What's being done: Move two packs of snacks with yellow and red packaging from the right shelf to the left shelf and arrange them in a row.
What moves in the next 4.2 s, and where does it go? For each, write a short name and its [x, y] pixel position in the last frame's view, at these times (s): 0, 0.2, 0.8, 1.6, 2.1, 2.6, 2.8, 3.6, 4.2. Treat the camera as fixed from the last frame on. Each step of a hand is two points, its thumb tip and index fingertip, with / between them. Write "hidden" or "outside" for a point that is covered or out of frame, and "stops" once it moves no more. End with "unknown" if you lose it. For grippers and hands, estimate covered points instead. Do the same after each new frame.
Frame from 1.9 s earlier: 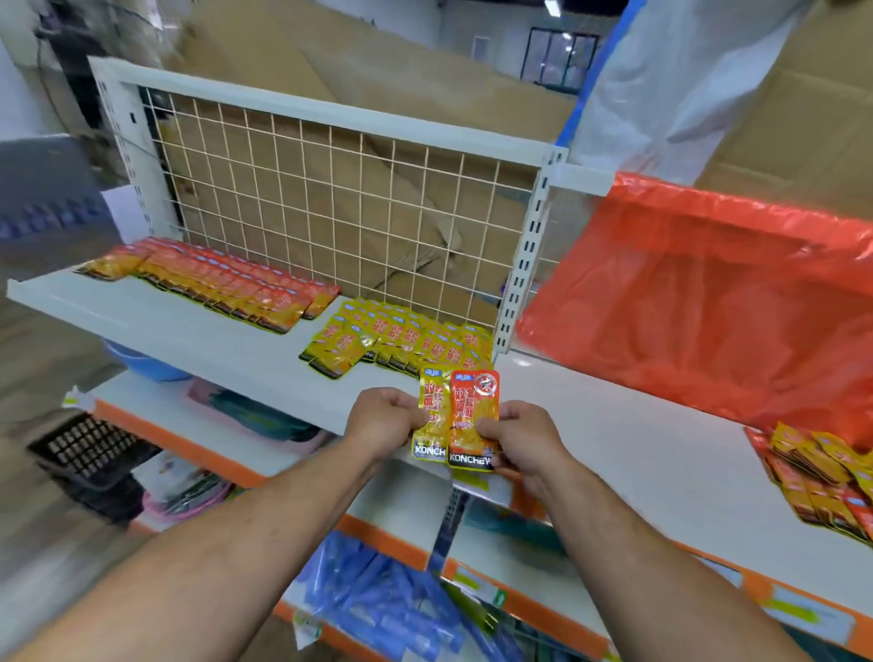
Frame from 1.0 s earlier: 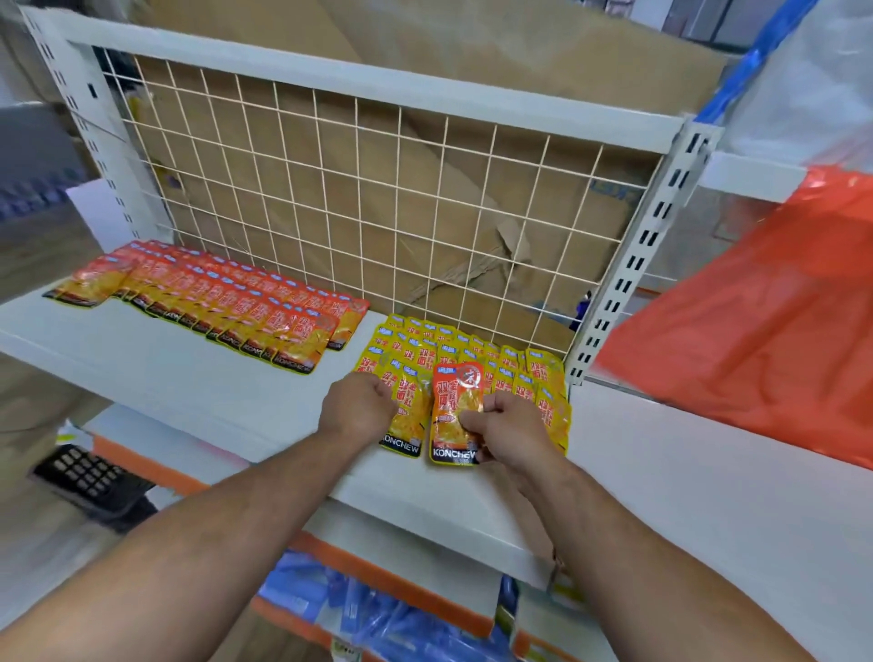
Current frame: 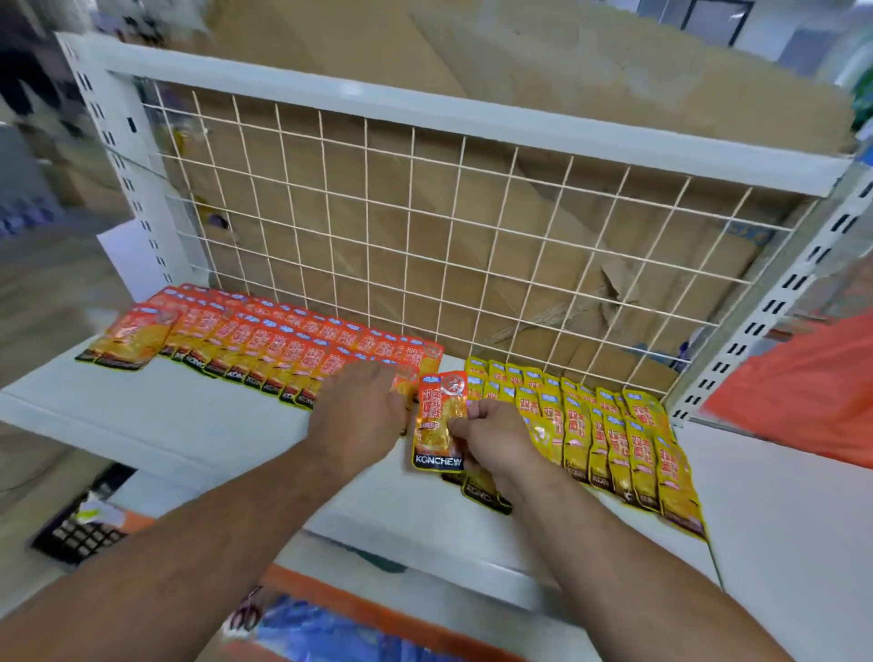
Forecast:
red Konchew snack pack: [441, 422] [414, 409] [402, 403] [409, 401] stops
left hand: [389, 389]/[388, 378] [348, 376]/[351, 364] [324, 371]/[326, 348] [442, 437]/[457, 399] [746, 655]/[701, 575] outside outside outside outside
right hand: [450, 427]/[469, 422] [430, 418]/[431, 414] [424, 401]/[429, 400] [458, 481]/[487, 451] outside/[812, 652] outside outside outside outside

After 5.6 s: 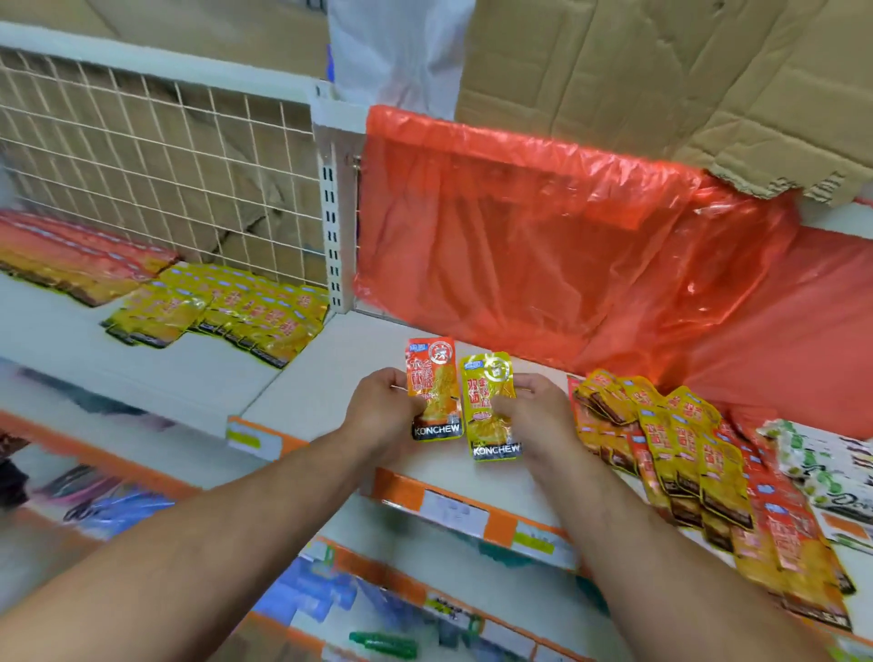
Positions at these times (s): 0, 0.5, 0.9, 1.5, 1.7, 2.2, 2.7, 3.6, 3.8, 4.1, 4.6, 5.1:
red Konchew snack pack: [434, 389] [216, 385] [155, 343] [117, 290] [103, 273] [71, 280] [26, 287] outside outside outside outside outside
yellow Konchew snack pack: [490, 405] [284, 395] [233, 348] [197, 325] stops
left hand: [423, 406]/[419, 398] [210, 407]/[208, 399] [146, 360]/[143, 353] [117, 305]/[112, 300] [117, 292]/[88, 282] [90, 298]/[76, 286] [43, 304]/[42, 293] outside outside outside outside outside/[27, 245]
right hand: [494, 404]/[498, 382] [281, 396]/[284, 378] [214, 342]/[236, 332] [192, 317]/[210, 307] [195, 316]/[207, 305] [197, 310]/[210, 315] [93, 296]/[94, 308] outside outside outside outside outside/[46, 262]

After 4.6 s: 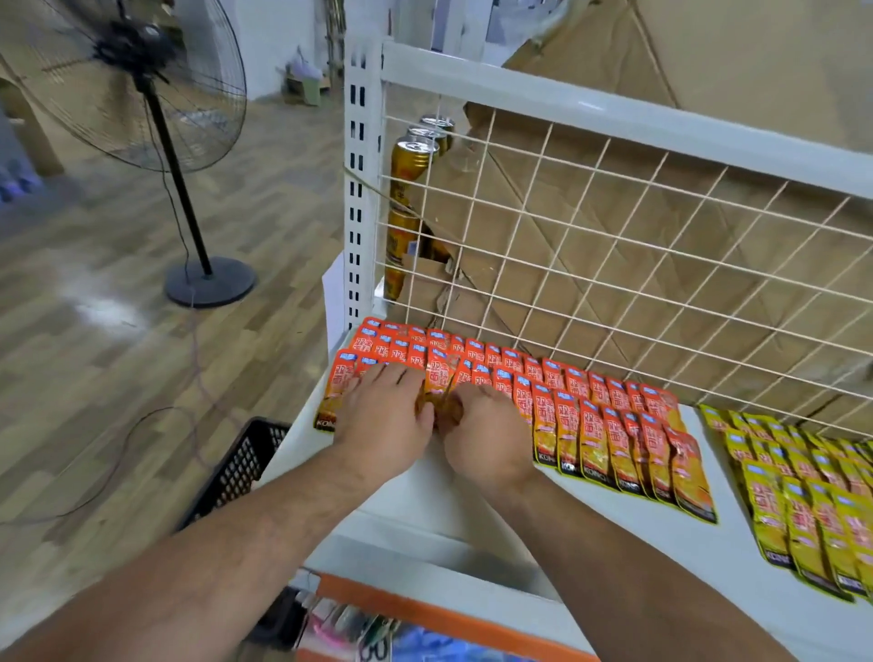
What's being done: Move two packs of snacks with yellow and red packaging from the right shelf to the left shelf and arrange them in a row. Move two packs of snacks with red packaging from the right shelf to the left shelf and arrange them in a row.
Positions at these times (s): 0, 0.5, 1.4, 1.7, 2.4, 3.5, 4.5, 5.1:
red Konchew snack pack: [439, 393] [390, 403] stops
left hand: [427, 408]/[422, 380] [661, 508]/[651, 451] outside outside outside outside outside outside
right hand: [450, 409]/[455, 412] [667, 529]/[683, 476] outside outside outside outside outside outside

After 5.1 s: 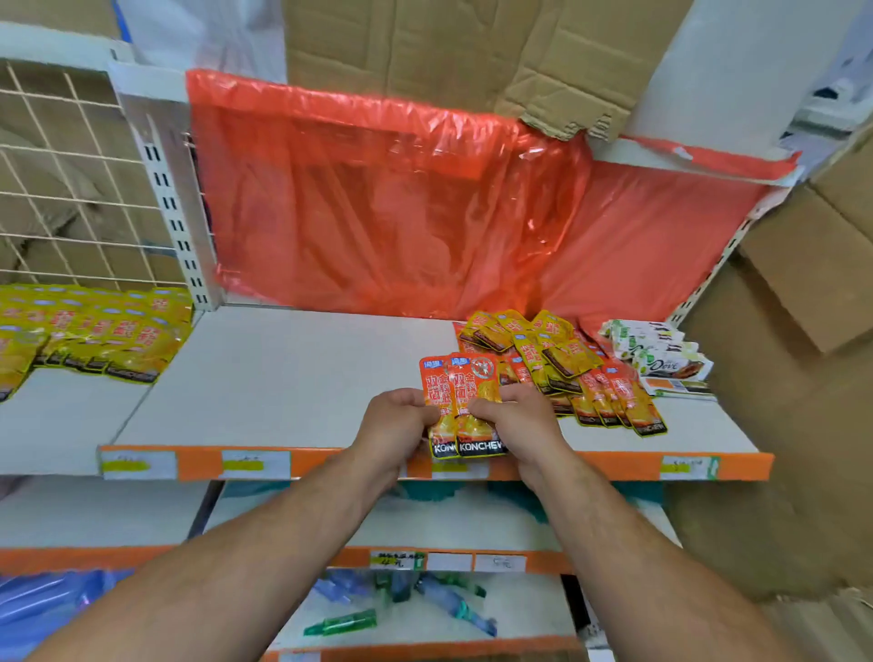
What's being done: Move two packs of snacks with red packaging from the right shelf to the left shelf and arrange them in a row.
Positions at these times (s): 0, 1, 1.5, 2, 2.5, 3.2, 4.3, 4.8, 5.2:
red Konchew snack pack: [438, 405] [45, 389] outside outside outside outside outside outside outside
red Konchew snack pack: [476, 404] [14, 358] outside outside outside outside outside outside outside
left hand: [442, 419]/[449, 413] [12, 396]/[3, 397] outside outside outside outside outside outside outside
right hand: [467, 411]/[477, 412] [54, 365]/[97, 370] outside outside outside outside outside outside outside

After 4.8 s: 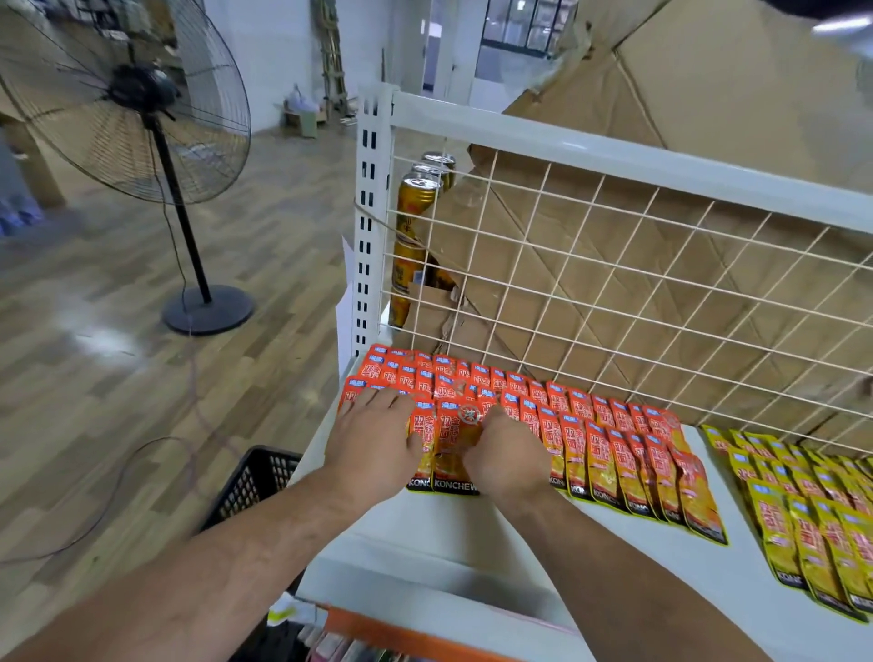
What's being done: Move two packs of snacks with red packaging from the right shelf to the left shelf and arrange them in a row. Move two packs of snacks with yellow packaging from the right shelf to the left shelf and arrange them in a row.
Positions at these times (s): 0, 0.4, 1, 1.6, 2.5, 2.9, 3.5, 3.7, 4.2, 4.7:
left hand: [415, 434]/[410, 408] [498, 452]/[497, 405] [751, 591]/[728, 522] outside outside outside outside outside outside outside
right hand: [476, 440]/[487, 426] [509, 474]/[524, 439] [757, 604]/[777, 544] outside outside outside outside outside outside outside

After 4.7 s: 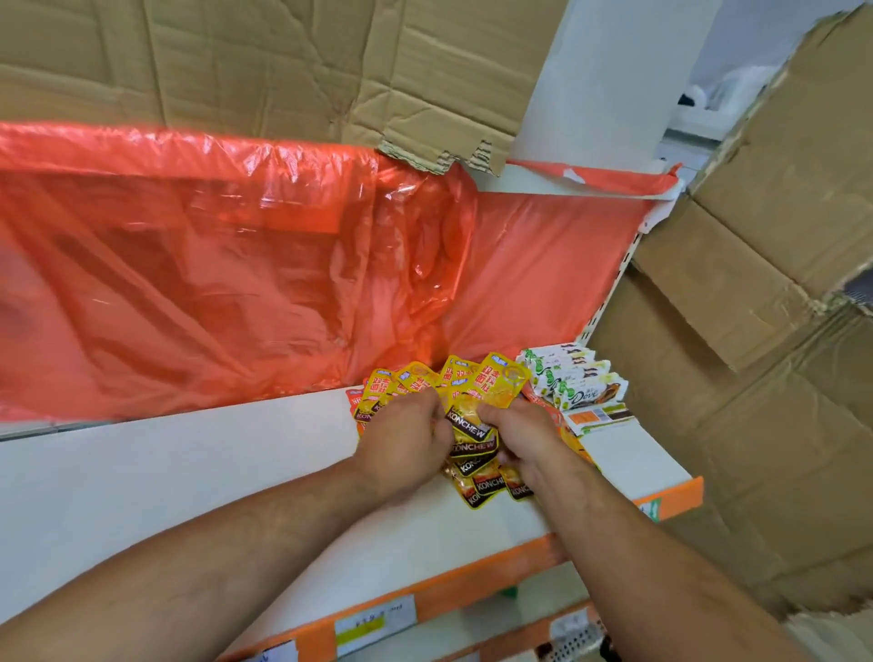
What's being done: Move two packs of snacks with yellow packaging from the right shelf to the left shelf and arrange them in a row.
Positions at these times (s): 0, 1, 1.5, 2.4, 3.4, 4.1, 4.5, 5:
yellow Konchew snack pack: [447, 405] [227, 643] outside hidden outside outside outside outside
yellow Konchew snack pack: [487, 394] [275, 651] outside hidden outside outside outside outside
left hand: [442, 419]/[437, 424] outside outside unknown
right hand: [477, 406]/[479, 416] outside outside unknown

